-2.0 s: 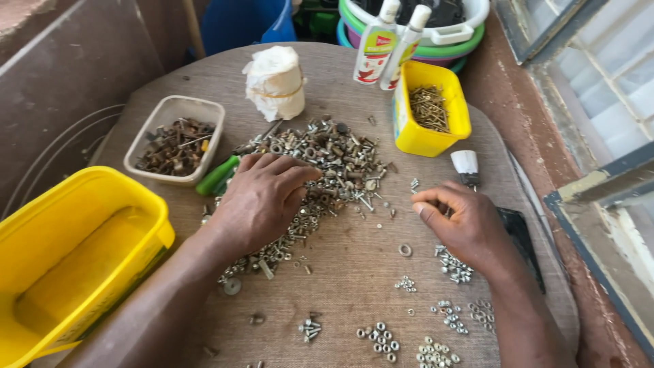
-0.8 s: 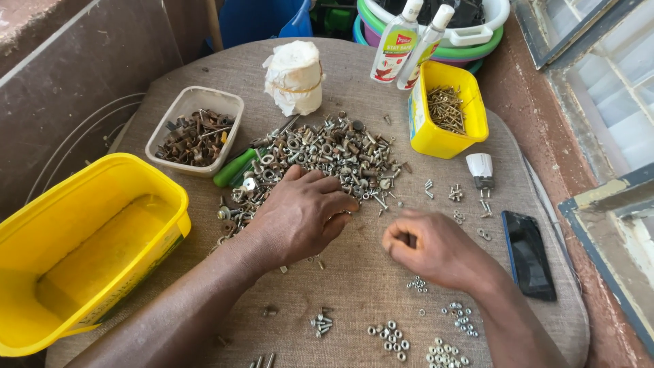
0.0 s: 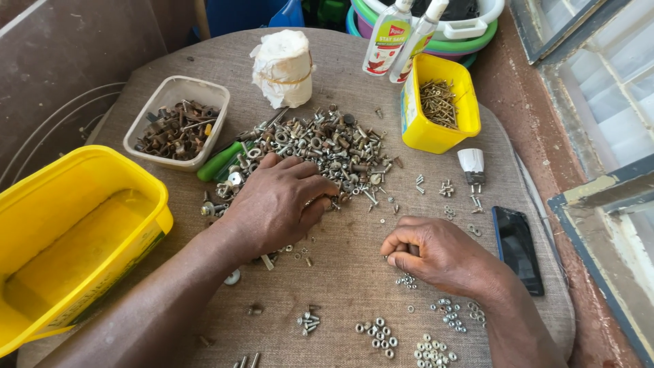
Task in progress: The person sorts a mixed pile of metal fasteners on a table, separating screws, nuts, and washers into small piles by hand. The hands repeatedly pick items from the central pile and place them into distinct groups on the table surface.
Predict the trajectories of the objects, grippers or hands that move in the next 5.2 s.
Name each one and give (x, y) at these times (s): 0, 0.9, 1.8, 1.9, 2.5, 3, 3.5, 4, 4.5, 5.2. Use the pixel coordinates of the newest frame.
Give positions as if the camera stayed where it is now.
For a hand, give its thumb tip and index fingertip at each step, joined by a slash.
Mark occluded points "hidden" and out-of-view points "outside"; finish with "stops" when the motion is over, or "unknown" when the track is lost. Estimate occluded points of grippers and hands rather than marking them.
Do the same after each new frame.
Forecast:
left hand: (331, 202)/(330, 198) (326, 197)/(331, 191) (321, 189)/(333, 185) (321, 190)/(332, 185) (315, 184)/(328, 179) (309, 176)/(331, 172) (309, 179)/(333, 173) (310, 180)/(332, 173) (307, 182)/(331, 174) (311, 183)/(324, 176)
right hand: (389, 254)/(383, 256) (423, 232)/(411, 227) (389, 258)/(376, 252) (392, 256)/(379, 255) (415, 253)/(397, 253) (346, 259)/(340, 244) (325, 248)/(326, 245) (319, 253)/(314, 242) (310, 257)/(309, 249) (304, 255)/(309, 255)

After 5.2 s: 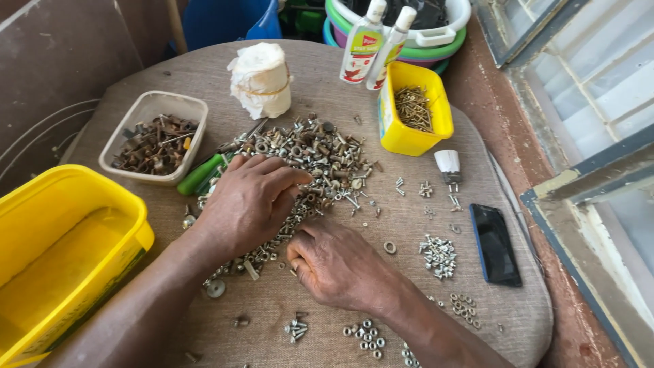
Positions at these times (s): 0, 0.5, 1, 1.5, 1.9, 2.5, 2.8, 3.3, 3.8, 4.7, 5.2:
small thin metal washer: (395, 305) (395, 305) (395, 305) (395, 305) (395, 305) (395, 305) (395, 305) (395, 305) (395, 305) (382, 304) (372, 299)
right hand: (291, 260)/(296, 259) (422, 219)/(421, 224) (413, 217)/(406, 220) (397, 219)/(391, 213) (391, 212)/(384, 208) (415, 218)/(407, 212) (412, 215)/(408, 217) (397, 301)/(406, 308) (415, 299)/(406, 295) (391, 305)/(388, 302) (386, 308)/(376, 292)

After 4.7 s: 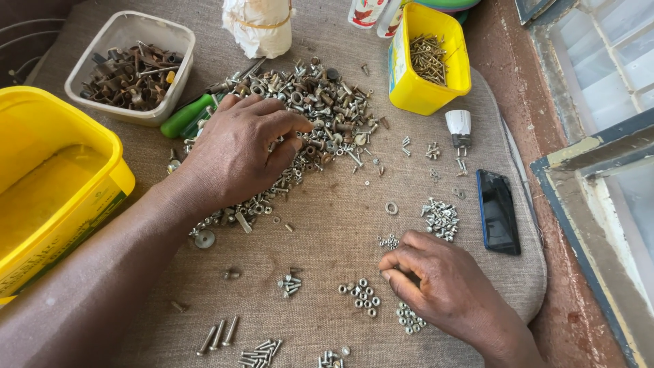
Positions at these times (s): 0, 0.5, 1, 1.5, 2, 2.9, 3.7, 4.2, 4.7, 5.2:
left hand: (300, 140)/(308, 130) (297, 139)/(307, 128) (297, 140)/(305, 127) (286, 127)/(305, 120) (279, 124)/(299, 120) (280, 143)/(292, 134) (278, 145)/(290, 136) (289, 146)/(299, 139) (283, 140)/(298, 132) (287, 148)/(300, 139)
right hand: (389, 273)/(386, 271) (383, 276)/(374, 260) (418, 257)/(410, 251) (364, 246)/(362, 236) (280, 230)/(284, 220) (463, 259)/(456, 261) (459, 274)/(454, 267) (454, 278)/(453, 278) (413, 203)/(408, 197) (360, 182)/(349, 174)

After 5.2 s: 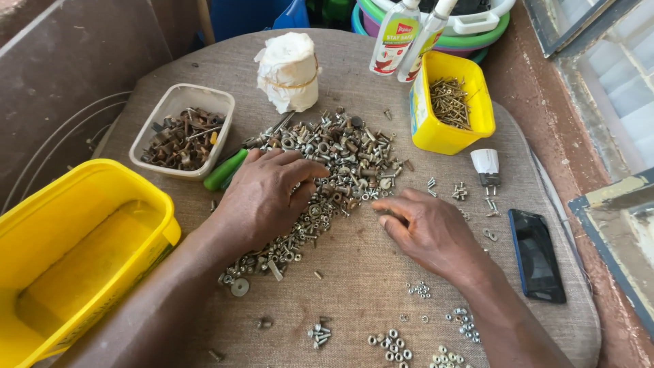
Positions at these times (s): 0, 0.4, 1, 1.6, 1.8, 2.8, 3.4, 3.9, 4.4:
left hand: (314, 185)/(326, 176) (321, 189)/(324, 183) (319, 218)/(317, 216) (318, 227)/(317, 222) (317, 223)/(315, 226) (310, 182)/(332, 181) (306, 179)/(324, 177) (322, 195)/(324, 200) (331, 213)/(323, 216)
right hand: (385, 214)/(375, 207) (388, 213)/(390, 218) (364, 216)/(360, 212) (361, 221)/(357, 214) (360, 218)/(355, 213) (337, 295)/(340, 296) outside (361, 215)/(359, 210) (369, 214)/(363, 213)

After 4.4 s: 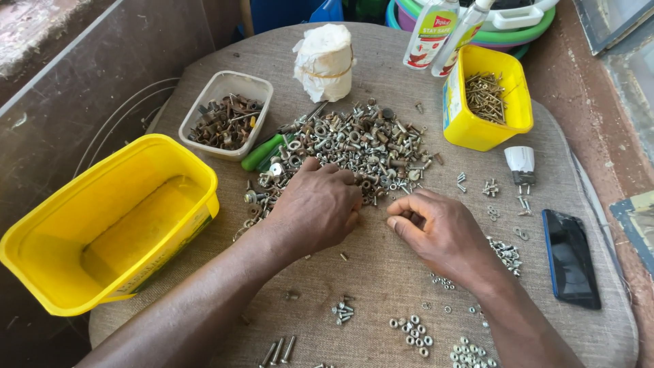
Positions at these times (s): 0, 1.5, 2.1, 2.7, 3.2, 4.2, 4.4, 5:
black smartphone with blue edge: (570, 258) (570, 258) (570, 258) (570, 258) (570, 258) (557, 211) (558, 200) (579, 206)
small silver screw: hidden (363, 218) (391, 215) (397, 233) (587, 200) hidden hidden (569, 299)
left hand: (356, 211)/(348, 214) (370, 213)/(370, 207) (351, 202)/(359, 195) (348, 212)/(359, 202) (339, 214)/(348, 206) stops
right hand: (395, 215)/(389, 213) (380, 225)/(381, 217) (400, 218)/(396, 215) (396, 237)/(393, 233) (575, 210)/(570, 203) (539, 240)/(534, 243) (548, 222)/(543, 226) (557, 303)/(546, 296)

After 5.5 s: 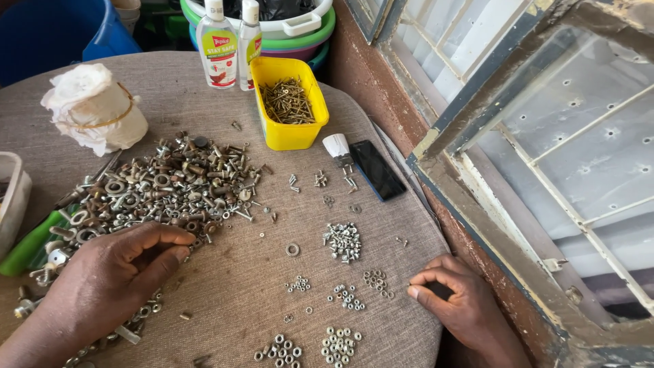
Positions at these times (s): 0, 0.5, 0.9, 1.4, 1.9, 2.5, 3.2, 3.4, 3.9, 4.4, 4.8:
small dark screw: (411, 287) (410, 260) (409, 240) (408, 244) (408, 249) (408, 249) (408, 249) (408, 249) (408, 249) (408, 249) hidden
left hand: (182, 255)/(191, 245) (181, 252)/(189, 241) (186, 251)/(194, 238) (186, 221)/(194, 213) (166, 213)/(182, 199) (157, 214)/(178, 192) (160, 218)/(176, 196) (160, 218)/(177, 195) (158, 216)/(174, 188) (201, 237)/(212, 236) (225, 247)/(216, 246)
right hand: (410, 292)/(412, 286) (409, 267)/(413, 271) (416, 247)/(412, 242) (340, 219)/(338, 216) (221, 268)/(210, 265) (254, 241)/(244, 238) (246, 261)/(225, 247) (238, 257)/(224, 244) (241, 245)/(233, 244) (279, 225)/(266, 219) (287, 217)/(272, 213)

